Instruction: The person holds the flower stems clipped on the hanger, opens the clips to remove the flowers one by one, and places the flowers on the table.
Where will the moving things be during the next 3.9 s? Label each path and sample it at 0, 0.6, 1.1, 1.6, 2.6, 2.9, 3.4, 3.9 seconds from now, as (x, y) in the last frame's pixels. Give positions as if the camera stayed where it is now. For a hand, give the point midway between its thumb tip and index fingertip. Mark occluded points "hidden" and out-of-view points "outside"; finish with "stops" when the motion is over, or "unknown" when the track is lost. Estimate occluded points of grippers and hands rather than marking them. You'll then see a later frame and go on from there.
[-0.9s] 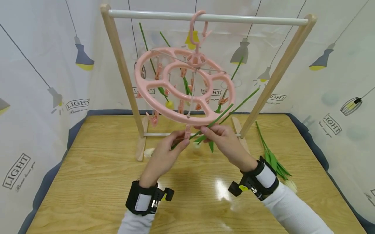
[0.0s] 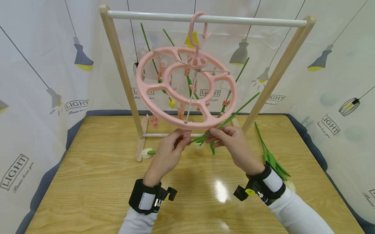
pale pink tulip: (195, 140) (197, 140) (197, 140) (198, 140) (200, 139) (202, 139) (207, 140) (213, 142)
left hand: (192, 136) (193, 133) (193, 131) (190, 132) (188, 132) (186, 132) (182, 129) (178, 128)
right hand: (208, 131) (217, 123) (219, 123) (212, 127) (217, 121) (219, 121) (223, 118) (232, 114)

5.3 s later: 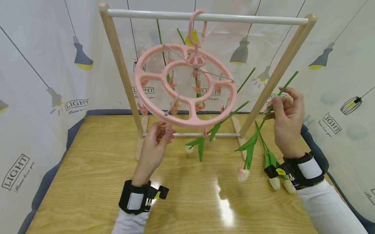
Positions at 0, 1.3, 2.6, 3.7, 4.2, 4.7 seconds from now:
pale pink tulip: (259, 129) (299, 129) (293, 143) (272, 142) (270, 149) (269, 149)
right hand: (274, 95) (301, 93) (291, 116) (268, 133) (262, 139) (262, 139)

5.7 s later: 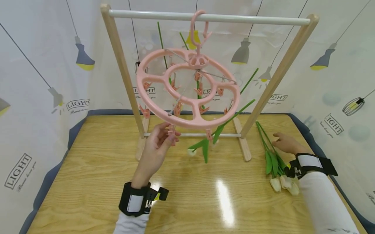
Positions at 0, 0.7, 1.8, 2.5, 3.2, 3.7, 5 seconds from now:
white tulip: (220, 128) (220, 128) (220, 128) (212, 130) (203, 138) (197, 141) (194, 139)
left hand: (175, 128) (176, 128) (178, 130) (179, 133) (188, 138) (191, 153) (191, 133)
right hand: (269, 137) (251, 130) (220, 124) (201, 130) (196, 132) (193, 134) (206, 134)

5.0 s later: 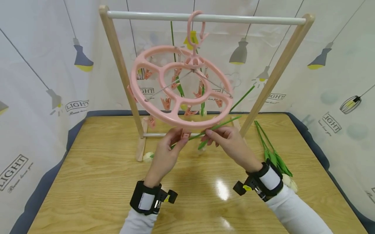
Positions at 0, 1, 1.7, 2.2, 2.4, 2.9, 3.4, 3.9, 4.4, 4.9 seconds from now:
white tulip: (193, 138) (195, 140) (194, 140) (195, 141) (194, 141) (192, 142) (193, 141) (211, 140) (233, 134) (252, 124)
left hand: (190, 133) (191, 133) (190, 132) (190, 132) (189, 133) (188, 136) (186, 135) (179, 131) (170, 127) (166, 126)
right hand: (205, 133) (222, 124) (217, 125) (218, 125) (215, 125) (211, 127) (215, 125) (236, 117) (261, 106) (274, 94)

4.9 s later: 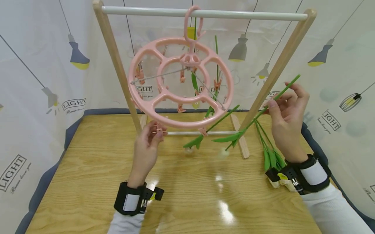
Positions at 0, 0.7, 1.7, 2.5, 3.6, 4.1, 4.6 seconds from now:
white tulip: (252, 123) (276, 114) (305, 113) (302, 135) (281, 136) (277, 148) (272, 149)
right hand: (274, 93) (297, 79) (318, 72) (293, 98) (273, 123) (266, 135) (266, 139)

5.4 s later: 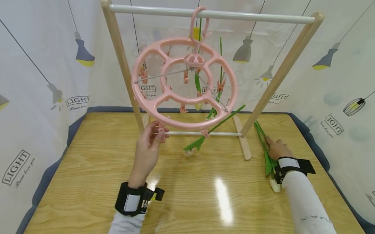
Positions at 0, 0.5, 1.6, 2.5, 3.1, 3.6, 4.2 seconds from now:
white tulip: (270, 151) (272, 153) (275, 158) stops
cream tulip: (210, 131) (210, 131) (210, 131) (210, 131) (211, 131) (211, 134) (206, 137)
right hand: (264, 141) (266, 143) (237, 129) (219, 128) (202, 131) (199, 134) (196, 137)

